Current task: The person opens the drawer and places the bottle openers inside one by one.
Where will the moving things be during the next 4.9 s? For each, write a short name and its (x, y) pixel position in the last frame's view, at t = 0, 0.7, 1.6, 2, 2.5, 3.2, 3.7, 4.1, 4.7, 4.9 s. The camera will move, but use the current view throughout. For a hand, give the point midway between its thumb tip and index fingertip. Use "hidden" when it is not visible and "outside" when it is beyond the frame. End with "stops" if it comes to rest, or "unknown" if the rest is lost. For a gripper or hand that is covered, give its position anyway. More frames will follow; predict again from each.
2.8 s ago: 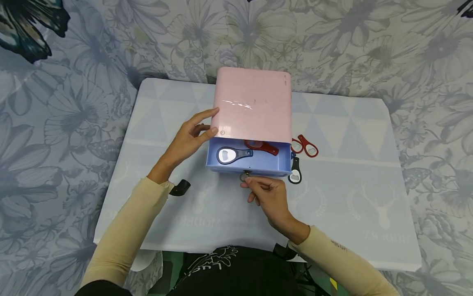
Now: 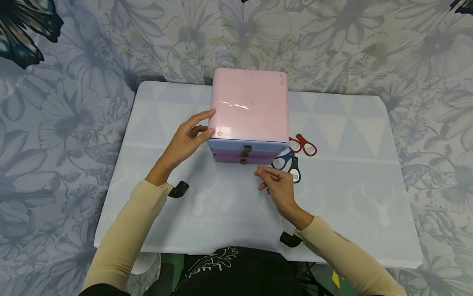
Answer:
purple drawer: (245, 154) (245, 154) (244, 153) (245, 154) (245, 153) (243, 156) (243, 160) (242, 164) stops
right hand: (257, 170) (252, 160) (244, 161) (244, 163) (243, 163) (242, 173) (241, 182) (240, 191) stops

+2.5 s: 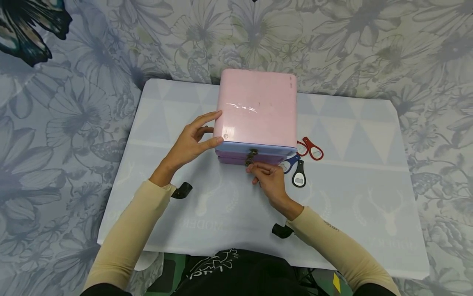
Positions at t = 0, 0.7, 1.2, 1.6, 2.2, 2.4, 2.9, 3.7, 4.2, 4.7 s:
purple drawer: (252, 158) (250, 161) (249, 164) (248, 168) stops
right hand: (249, 167) (247, 176) (246, 185) (245, 195) (246, 197) (247, 198) (248, 200) (284, 197) (303, 185) (306, 174)

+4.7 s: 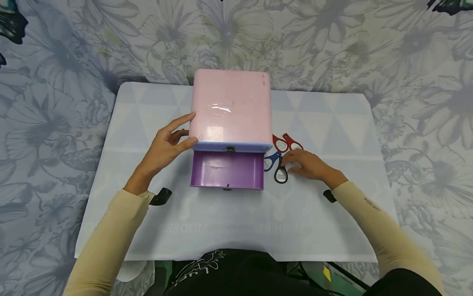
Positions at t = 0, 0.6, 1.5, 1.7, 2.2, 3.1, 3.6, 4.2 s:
black bottle opener: (281, 171) (281, 172) (283, 173) (285, 173) (285, 172) (282, 171) (260, 175) (231, 172)
right hand: (286, 170) (282, 169) (285, 172) (286, 171) (288, 169) (289, 170) (268, 173) (240, 172)

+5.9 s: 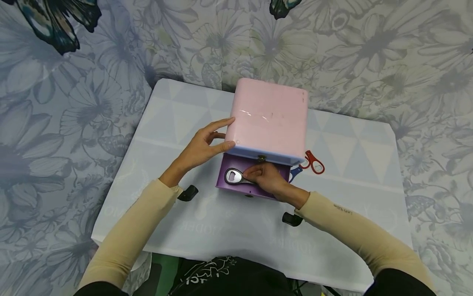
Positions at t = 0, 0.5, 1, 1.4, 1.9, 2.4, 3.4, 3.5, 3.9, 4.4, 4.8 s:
right hand: (242, 177) (245, 174) (262, 182) (268, 184) (279, 184) (294, 180) (305, 175) (304, 173) (301, 172) stops

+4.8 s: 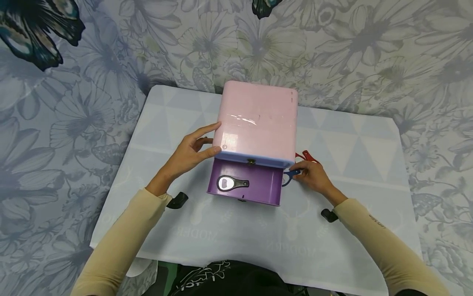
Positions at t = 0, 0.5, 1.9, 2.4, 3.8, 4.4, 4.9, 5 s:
blue bottle opener: (288, 176) (289, 176) (295, 175) (296, 176) (270, 176) (259, 178) stops
right hand: (293, 174) (295, 176) (305, 178) (308, 179) (282, 180) (269, 180) (266, 177) (266, 176)

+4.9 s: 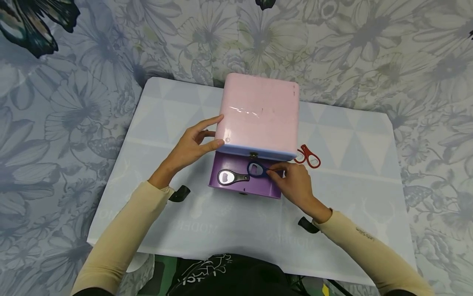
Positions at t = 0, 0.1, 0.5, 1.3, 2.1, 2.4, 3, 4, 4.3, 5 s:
purple drawer: (246, 174) (246, 174) (246, 174) (246, 174) (246, 174) (246, 174) (246, 174) (248, 173) (250, 169) (251, 162)
right hand: (268, 171) (267, 170) (268, 171) (280, 185) (275, 206) (256, 208) (243, 200) (244, 198) (246, 191) (250, 171)

